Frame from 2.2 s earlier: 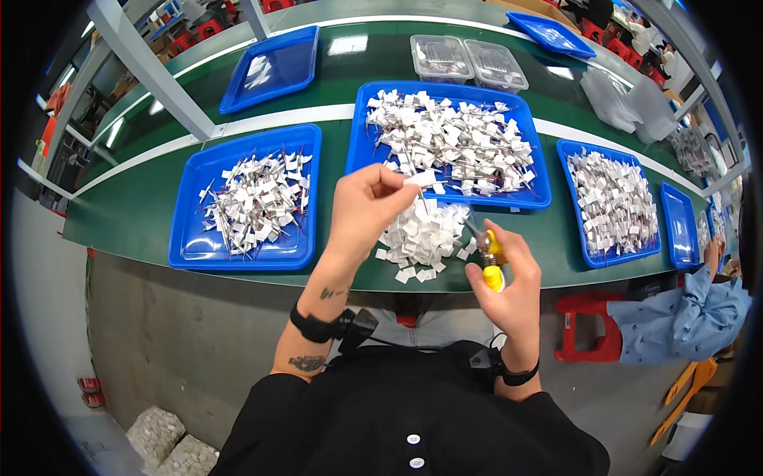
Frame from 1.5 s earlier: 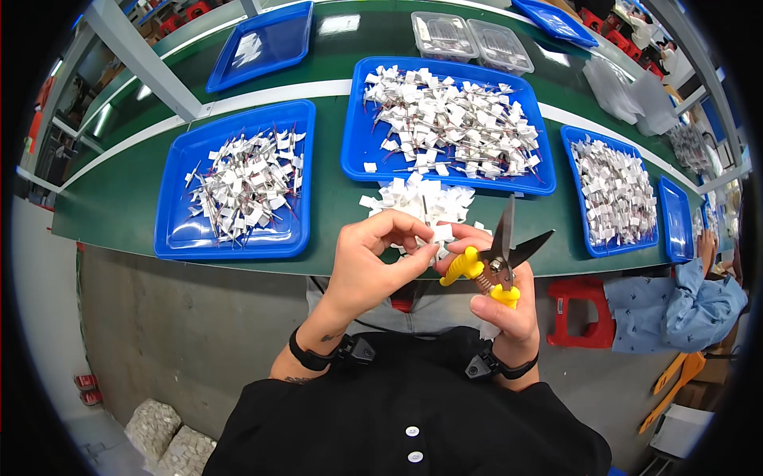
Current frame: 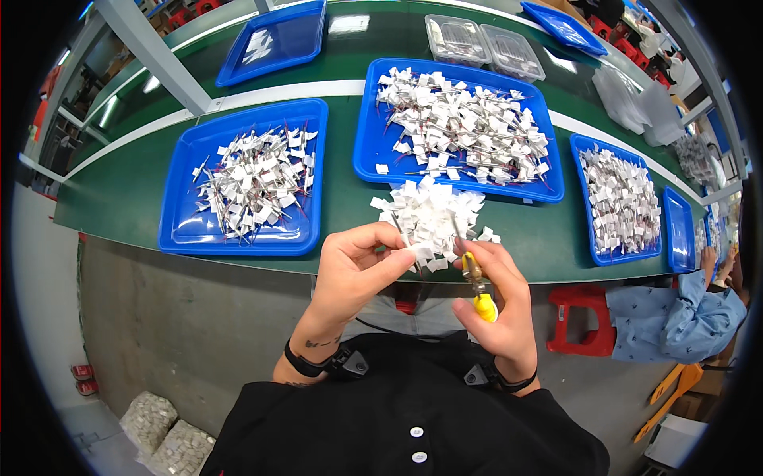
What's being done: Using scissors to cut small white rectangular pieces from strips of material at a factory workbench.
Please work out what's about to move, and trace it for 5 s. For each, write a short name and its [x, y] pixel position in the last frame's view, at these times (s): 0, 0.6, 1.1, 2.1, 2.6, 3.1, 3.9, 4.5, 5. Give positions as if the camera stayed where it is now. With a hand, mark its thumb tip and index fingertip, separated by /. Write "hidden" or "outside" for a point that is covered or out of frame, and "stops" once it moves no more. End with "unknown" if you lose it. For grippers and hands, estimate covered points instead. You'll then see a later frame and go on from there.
yellow-handled scissors: [473, 274] [451, 279] [472, 268] [497, 255] [498, 255] [518, 242] [489, 259] [460, 275] [451, 279]
thin wire piece with white tab: [420, 251] [415, 246] [334, 208] hidden hidden hidden hidden hidden hidden
thin wire piece with white tab: hidden hidden hidden hidden hidden [450, 154] [439, 214] [426, 242] [398, 233]
left hand: [411, 255]/[413, 252] [414, 256]/[412, 254] [334, 212]/[335, 223] [405, 155]/[393, 152] [431, 148]/[427, 141] [437, 156]/[445, 152] [432, 223]/[434, 222] [428, 249]/[427, 250] [384, 237]/[385, 245]
right hand: [458, 305]/[460, 244] [442, 301]/[445, 254] [454, 292]/[456, 251] [475, 288]/[472, 233] [474, 289]/[471, 233] [493, 275]/[487, 220] [472, 301]/[451, 237] [450, 295]/[453, 252] [445, 299]/[446, 265]

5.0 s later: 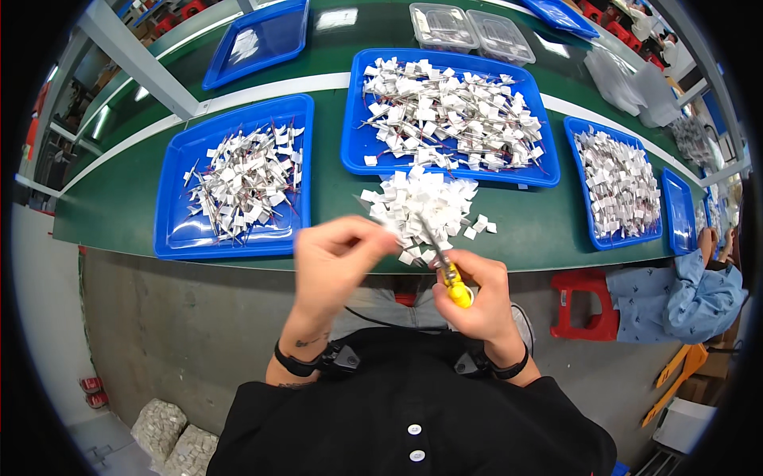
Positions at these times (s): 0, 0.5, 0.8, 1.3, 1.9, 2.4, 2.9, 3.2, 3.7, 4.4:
yellow-handled scissors: [447, 270] [487, 249] [494, 251] [502, 254] [471, 269] [459, 273] [461, 273] [459, 275] [466, 272] [476, 268]
thin wire piece with white tab: hidden hidden hidden hidden [431, 250] [424, 247] [422, 252] [423, 259] [420, 260] [398, 242]
left hand: [374, 230]/[377, 239] [390, 151]/[384, 147] [388, 135]/[380, 137] [376, 132]/[370, 136] [416, 242]/[407, 226] [418, 258]/[419, 240] [417, 259]/[419, 243] [414, 256]/[418, 244] [415, 267]/[418, 250] [395, 251]/[396, 238]
right hand: [441, 291]/[441, 257] [467, 281]/[457, 234] [473, 283]/[463, 231] [481, 292]/[469, 235] [465, 304]/[446, 252] [455, 305]/[440, 253] [458, 311]/[439, 255] [459, 311]/[438, 257] unknown

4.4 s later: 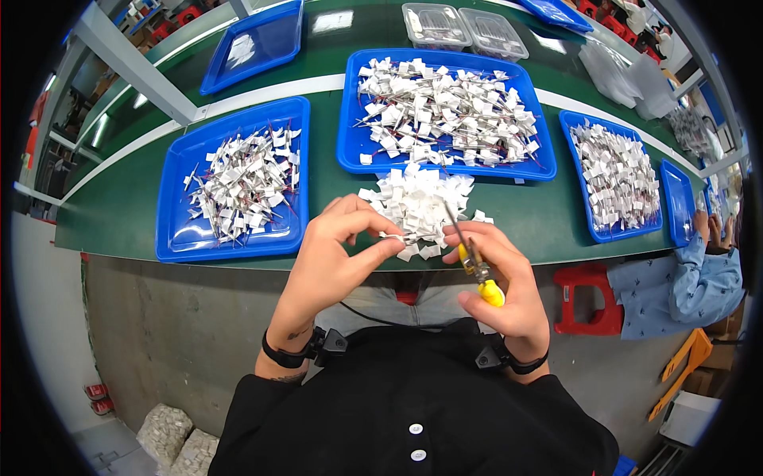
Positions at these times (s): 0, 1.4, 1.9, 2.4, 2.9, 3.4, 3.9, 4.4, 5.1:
yellow-handled scissors: [475, 262] [436, 271] [472, 249] [486, 250] [483, 259] [484, 260] [455, 267] [445, 264] [538, 227]
thin wire piece with white tab: [397, 238] [381, 229] hidden hidden hidden hidden hidden hidden hidden
thin wire piece with white tab: hidden hidden hidden [410, 118] [433, 228] [432, 232] [419, 227] [410, 224] hidden
left hand: [394, 246]/[394, 234] [371, 240]/[369, 239] [383, 162]/[381, 142] [406, 127]/[400, 111] [424, 227]/[408, 209] [420, 245]/[416, 231] [404, 238]/[390, 231] [410, 237]/[393, 232] [273, 191]/[258, 186]
right hand: [464, 300]/[450, 245] [433, 291]/[434, 259] [455, 281]/[445, 232] [465, 283]/[456, 231] [465, 304]/[441, 241] [463, 301]/[445, 236] [448, 289]/[453, 241] [440, 277]/[445, 240] [505, 252]/[511, 207]

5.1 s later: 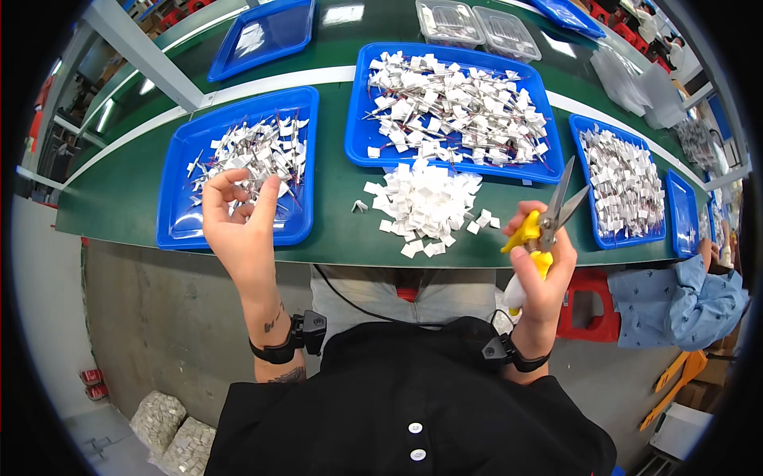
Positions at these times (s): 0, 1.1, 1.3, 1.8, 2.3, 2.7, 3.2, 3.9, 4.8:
yellow-handled scissors: [545, 230] [528, 210] [521, 209] [514, 235] [508, 239] [503, 247] [503, 243] [512, 225] [463, 245]
thin wire piece with white tab: hidden [452, 181] [453, 199] [452, 238] [447, 241] [442, 241] [444, 238] [455, 245] [416, 224]
left hand: [277, 180]/[261, 175] [427, 182]/[434, 181] [426, 204]/[437, 200] [429, 246]/[437, 217] [437, 263]/[435, 232] [441, 263]/[441, 237] [444, 256]/[439, 230] [436, 247]/[436, 229] [418, 239]/[412, 232]
right hand: [510, 253]/[518, 208] [502, 246]/[493, 186] [500, 247]/[484, 187] [493, 274]/[467, 219] [487, 281]/[464, 224] [477, 283]/[461, 227] [474, 283]/[462, 216] [511, 272]/[474, 202] [468, 270]/[468, 217]

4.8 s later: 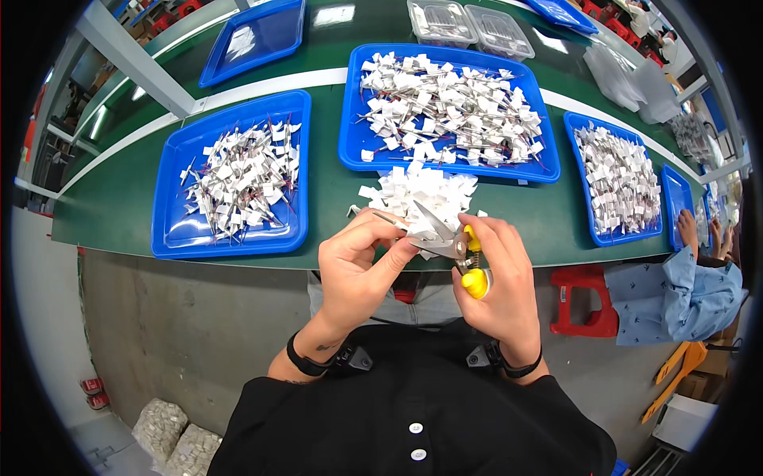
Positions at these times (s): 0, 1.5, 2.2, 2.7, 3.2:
yellow-handled scissors: [460, 249] [521, 226] [486, 238] [483, 268] [482, 276]
thin wire piece with white tab: hidden [392, 143] [431, 229] [420, 263] [427, 279]
left hand: [415, 244]/[409, 237] [386, 153]/[385, 141] [412, 235]/[422, 223] [425, 264]/[424, 252] [421, 277]/[422, 267]
right hand: [465, 273]/[465, 221] [493, 251]/[491, 207] [467, 277]/[445, 219] [466, 301]/[436, 250] [468, 309]/[436, 259]

